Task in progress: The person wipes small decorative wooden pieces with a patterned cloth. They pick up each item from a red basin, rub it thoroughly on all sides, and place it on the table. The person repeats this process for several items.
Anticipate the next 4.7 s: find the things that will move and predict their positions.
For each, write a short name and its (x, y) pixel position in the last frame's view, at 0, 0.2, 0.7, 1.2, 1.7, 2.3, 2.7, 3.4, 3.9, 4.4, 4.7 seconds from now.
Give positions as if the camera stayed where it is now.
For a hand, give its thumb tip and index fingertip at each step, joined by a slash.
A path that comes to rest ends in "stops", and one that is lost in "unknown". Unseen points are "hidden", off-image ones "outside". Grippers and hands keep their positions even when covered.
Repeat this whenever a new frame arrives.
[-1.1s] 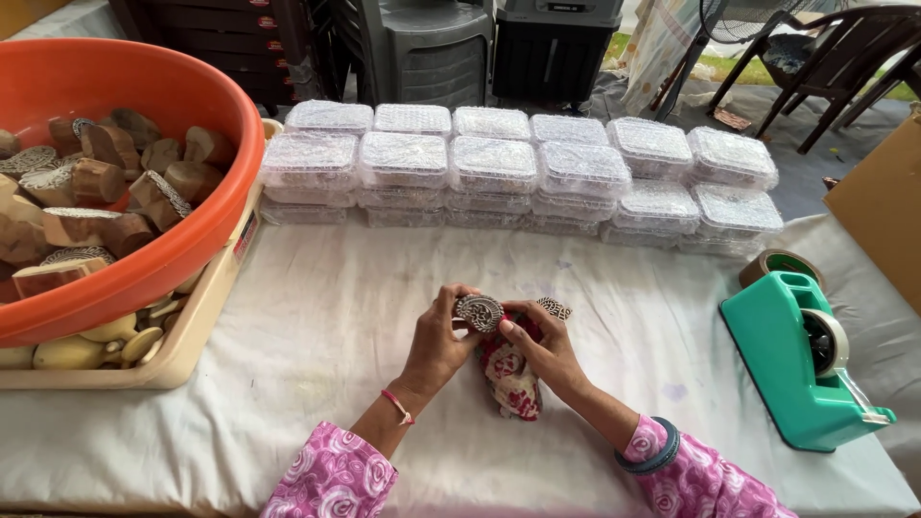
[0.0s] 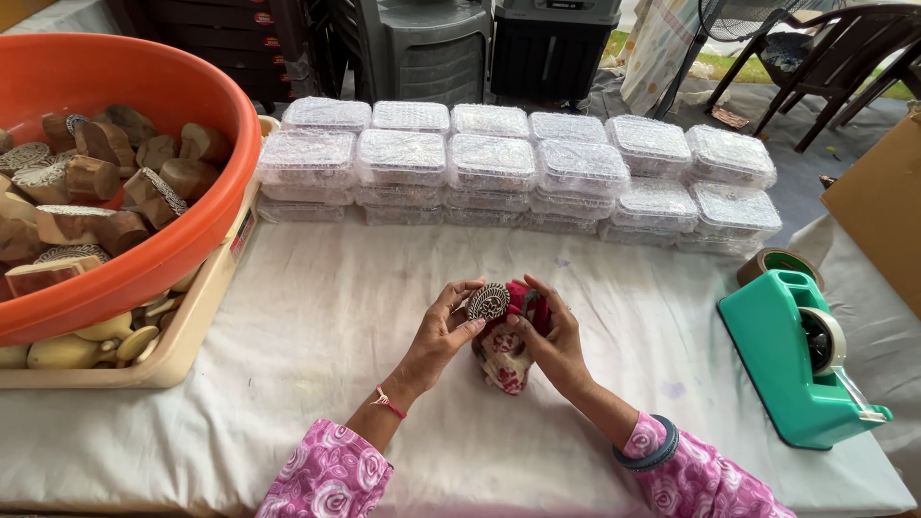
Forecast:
carved wooden printing block: (486, 302) (484, 304) (483, 311) (477, 306) (469, 301) (485, 313) (478, 309) (471, 303) (488, 297) (481, 295) (464, 289)
left hand: (482, 321)/(486, 285) (488, 323)/(485, 278) (475, 310)/(479, 283) (471, 307)/(467, 279) (465, 307)/(459, 272) (495, 338)/(487, 295) (490, 329)/(481, 290) (481, 321)/(469, 281) (486, 319)/(479, 277) (481, 314)/(469, 271) (464, 306)/(459, 271)
right hand: (511, 317)/(523, 278) (507, 323)/(513, 289) (509, 320)/(512, 285) (509, 329)/(503, 294) (503, 331)/(501, 298) (513, 316)/(520, 283) (507, 321)/(512, 288) (500, 334)/(501, 299) (512, 321)/(515, 287) (507, 329)/(507, 294) (508, 344)/(492, 307)

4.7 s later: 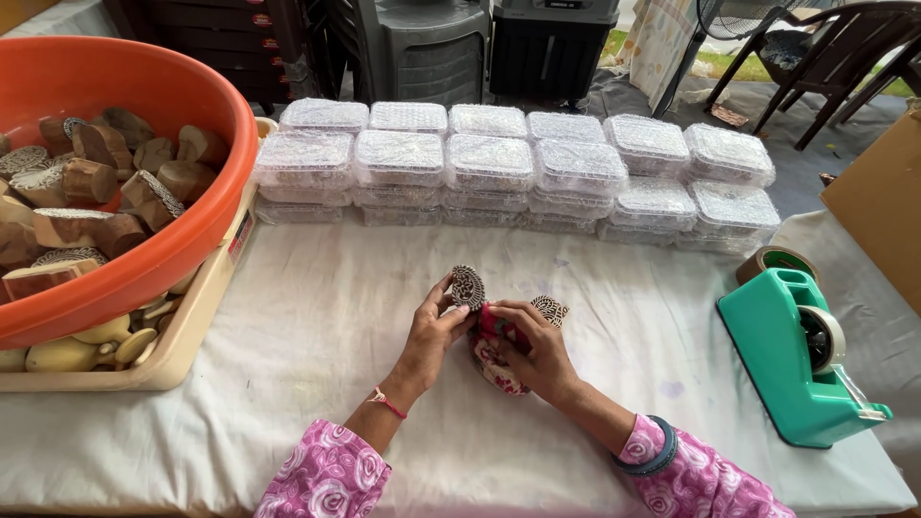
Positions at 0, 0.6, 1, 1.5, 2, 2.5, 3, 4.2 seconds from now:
carved wooden printing block: (463, 289) (479, 303) (480, 307) (482, 310) (484, 313) (468, 319) (471, 313) (509, 306)
red and cream floral cloth: (498, 353) (515, 329) (515, 330) (495, 320) (522, 337) (505, 343) (612, 277) (597, 282)
left hand: (463, 307)/(458, 272) (483, 322)/(474, 281) (482, 329)/(460, 273) (482, 330)/(477, 270) (477, 305)/(483, 287) (451, 292)/(480, 312) (487, 326)/(467, 301) (495, 332)/(497, 290)
right hand: (507, 344)/(491, 307) (524, 319)/(523, 280) (521, 316)/(513, 289) (497, 346)/(481, 322) (520, 315)/(520, 284) (508, 338)/(496, 308) (612, 257)/(620, 229) (595, 276)/(597, 250)

